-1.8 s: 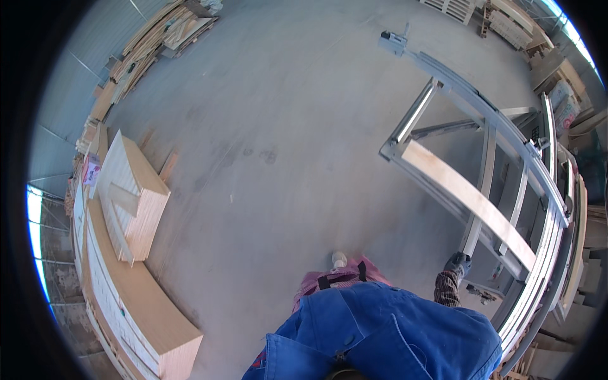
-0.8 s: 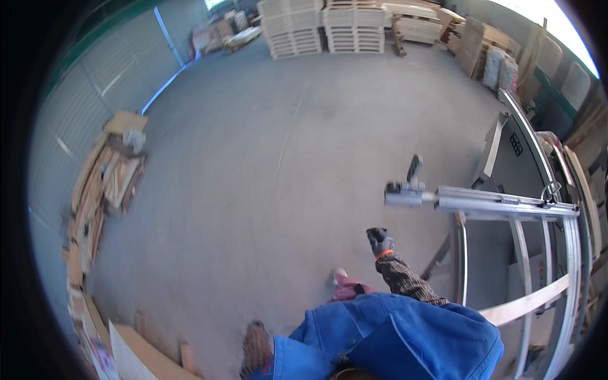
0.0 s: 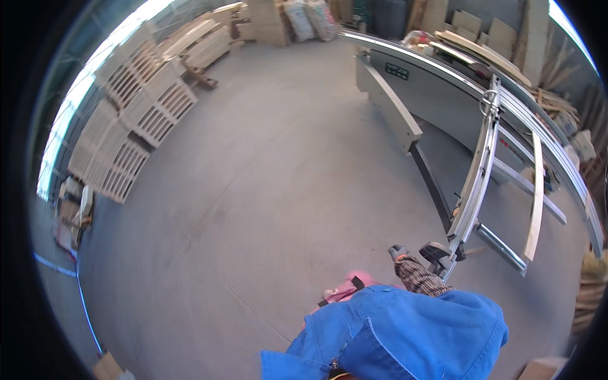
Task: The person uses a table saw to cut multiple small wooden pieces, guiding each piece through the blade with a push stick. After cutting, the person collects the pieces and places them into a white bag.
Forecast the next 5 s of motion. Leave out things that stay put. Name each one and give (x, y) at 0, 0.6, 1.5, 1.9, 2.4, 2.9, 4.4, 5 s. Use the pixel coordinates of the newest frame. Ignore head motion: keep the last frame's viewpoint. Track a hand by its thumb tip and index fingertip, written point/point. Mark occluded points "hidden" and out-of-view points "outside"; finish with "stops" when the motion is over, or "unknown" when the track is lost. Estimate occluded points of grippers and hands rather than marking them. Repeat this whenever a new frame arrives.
white woven sack of wood offcuts: hidden (401, 45) (401, 45) (401, 45) (401, 45) (401, 45) (401, 45) (414, 52)
right hand: (388, 249)/(390, 249) (343, 186)/(349, 189) (316, 130)/(322, 137) (305, 66)/(310, 70) (318, 46)/(317, 48) (338, 40)/(337, 42) (411, 53)/(411, 59) (415, 64)/(417, 69)

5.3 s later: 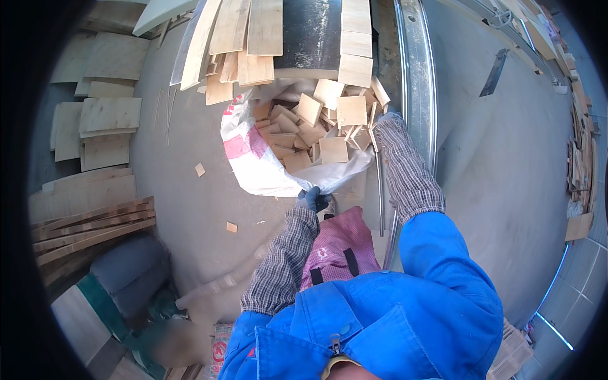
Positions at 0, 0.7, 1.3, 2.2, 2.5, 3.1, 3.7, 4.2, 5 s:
metal claw hammer: (380, 186) (380, 186) (380, 186) (380, 186) (376, 181) (368, 170) (384, 159) (420, 156) (418, 166)
small square plywood piece: (380, 91) (373, 93) (380, 114) (351, 113) (323, 129) hidden hidden hidden hidden
left hand: (316, 187)/(317, 185) (313, 181)/(314, 181) (312, 183)/(313, 181) (309, 185)/(312, 185) (307, 182)/(310, 182) (304, 181)/(306, 180) (302, 180)/(306, 181) (297, 182)/(301, 181) (279, 196)/(286, 193)
right hand: (371, 108)/(381, 99) (329, 108)/(342, 102) (373, 131)/(387, 117) (347, 106)/(357, 87) (326, 125)/(336, 109) (366, 180)/(373, 169) (379, 174)/(382, 171) (408, 155)/(419, 152) (352, 119)/(357, 121)

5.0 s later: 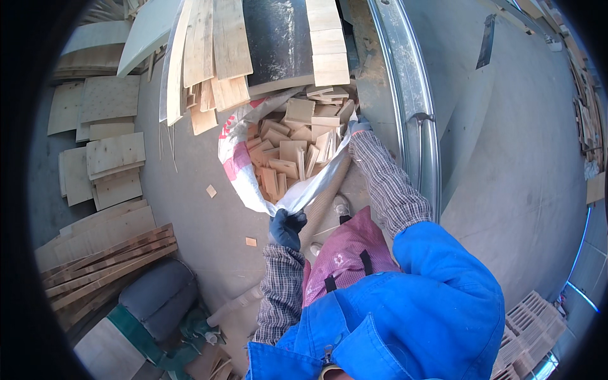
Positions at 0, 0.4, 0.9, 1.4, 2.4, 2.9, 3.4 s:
white woven sack of wood offcuts: (283, 154) (284, 156) (285, 158) (306, 176) (267, 152) (324, 176) (302, 167)
left hand: (280, 210)/(287, 205) (276, 220)/(283, 215) (275, 219)/(280, 219) (340, 119)/(336, 101) (347, 98)/(348, 88) (334, 102)/(337, 93) (295, 135)/(304, 125)
right hand: (346, 118)/(353, 119) (345, 127)/(348, 122) (342, 134)/(346, 128) (339, 141)/(340, 133) (341, 145)/(338, 145) (363, 158)/(364, 151) (344, 184)/(338, 181)

